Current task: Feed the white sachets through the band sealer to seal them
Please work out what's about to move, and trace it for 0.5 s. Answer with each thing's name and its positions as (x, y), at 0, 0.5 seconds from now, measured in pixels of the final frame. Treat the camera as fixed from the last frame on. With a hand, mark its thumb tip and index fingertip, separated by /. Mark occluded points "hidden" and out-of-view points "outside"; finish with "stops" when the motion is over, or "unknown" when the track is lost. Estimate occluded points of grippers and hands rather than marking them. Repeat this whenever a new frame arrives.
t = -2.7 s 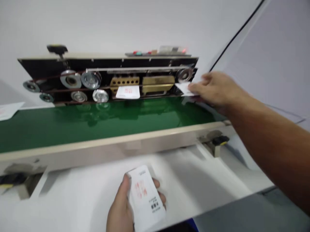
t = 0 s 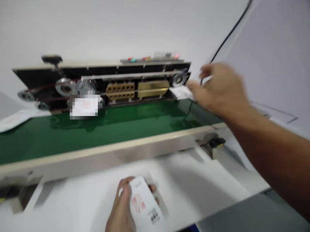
first stack of white sachets: (144, 206) (136, 207)
white sachet with red print: (182, 93) (158, 102)
white sachet with red print: (144, 205) (138, 200)
right hand: (188, 86)/(193, 78) (143, 203)/(142, 196)

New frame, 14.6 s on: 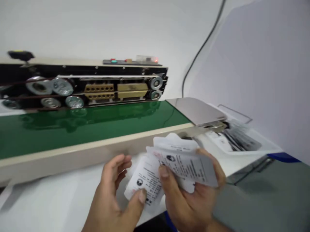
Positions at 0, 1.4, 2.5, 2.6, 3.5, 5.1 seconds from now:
second stack of white sachets: (172, 169) (118, 179) (111, 187) (111, 185) (103, 189) (115, 190)
white sachet with red print: hidden hidden (117, 198) (119, 196) (134, 192) (161, 93)
white sachet with red print: hidden hidden hidden hidden (103, 193) (116, 192)
left hand: (141, 180)/(122, 157) (115, 207)/(90, 172) (107, 183)/(121, 165) (106, 188)/(120, 164) (106, 178)/(116, 174) (98, 170)/(130, 180)
right hand: (167, 167)/(198, 152) (121, 188)/(112, 164) (112, 195)/(121, 154) (117, 194)/(127, 157) (136, 184)/(125, 193) (162, 95)/(169, 84)

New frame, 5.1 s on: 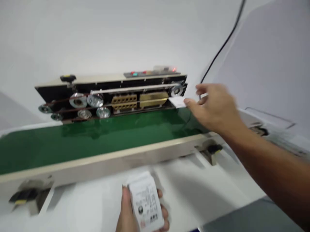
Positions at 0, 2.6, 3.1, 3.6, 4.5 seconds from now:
second stack of white sachets: (145, 202) hidden hidden (141, 195) (131, 197)
white sachet with red print: (178, 101) (104, 115) stops
white sachet with red print: (147, 205) (205, 101) (190, 100) (177, 101) (151, 109)
white sachet with red print: hidden hidden hidden (146, 197) (152, 191)
right hand: (185, 105)/(191, 94) (205, 101)/(205, 102) (192, 94)/(192, 97) (181, 96)/(189, 89) (159, 189)/(147, 194)

